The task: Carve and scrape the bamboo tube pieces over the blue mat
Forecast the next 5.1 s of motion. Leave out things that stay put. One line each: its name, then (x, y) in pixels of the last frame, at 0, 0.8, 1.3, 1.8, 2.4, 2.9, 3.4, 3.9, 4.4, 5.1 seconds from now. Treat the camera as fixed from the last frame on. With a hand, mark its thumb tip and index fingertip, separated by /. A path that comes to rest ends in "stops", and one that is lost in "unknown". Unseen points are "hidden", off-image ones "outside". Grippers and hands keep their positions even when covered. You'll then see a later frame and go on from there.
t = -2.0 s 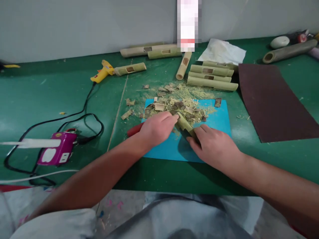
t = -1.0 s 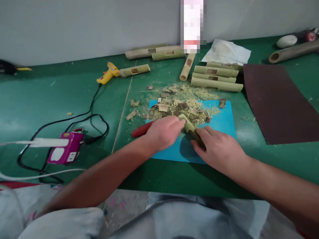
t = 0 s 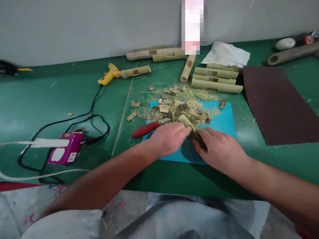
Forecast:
left hand: (185, 130)/(186, 127) (183, 127)/(184, 125) (186, 129)/(188, 127) (182, 121)/(185, 120) (181, 124)/(185, 118) (181, 119)/(184, 119) (185, 126)/(186, 125) (186, 128)/(186, 128) (185, 130)/(186, 130) (185, 128)/(185, 128)

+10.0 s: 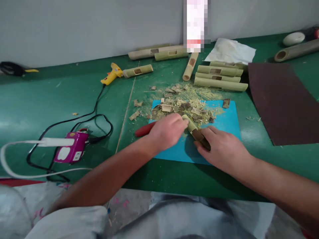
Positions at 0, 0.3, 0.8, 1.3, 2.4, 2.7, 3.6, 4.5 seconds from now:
left hand: (186, 125)/(186, 125) (188, 126)/(187, 126) (187, 127)/(188, 127) (188, 127)/(188, 128) (179, 118)/(183, 117) (178, 117)/(181, 117) (181, 121)/(182, 123) (181, 120)/(185, 116)

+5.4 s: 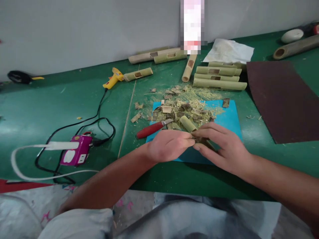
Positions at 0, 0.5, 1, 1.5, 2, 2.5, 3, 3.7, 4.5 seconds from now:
left hand: (190, 144)/(190, 147) (188, 140)/(194, 139) (193, 149)/(206, 138) (192, 137)/(194, 138) (193, 136)/(196, 135) (191, 139)/(196, 138) (189, 139)/(197, 137) (197, 138)/(195, 134) (197, 140)/(194, 139)
right hand: (197, 146)/(193, 137) (198, 145)/(198, 143) (200, 142)/(205, 147) (199, 140)/(200, 143) (198, 139)/(200, 145) (198, 138)/(202, 145) (197, 139)/(202, 144) (197, 138)/(204, 142) (203, 141)/(203, 145)

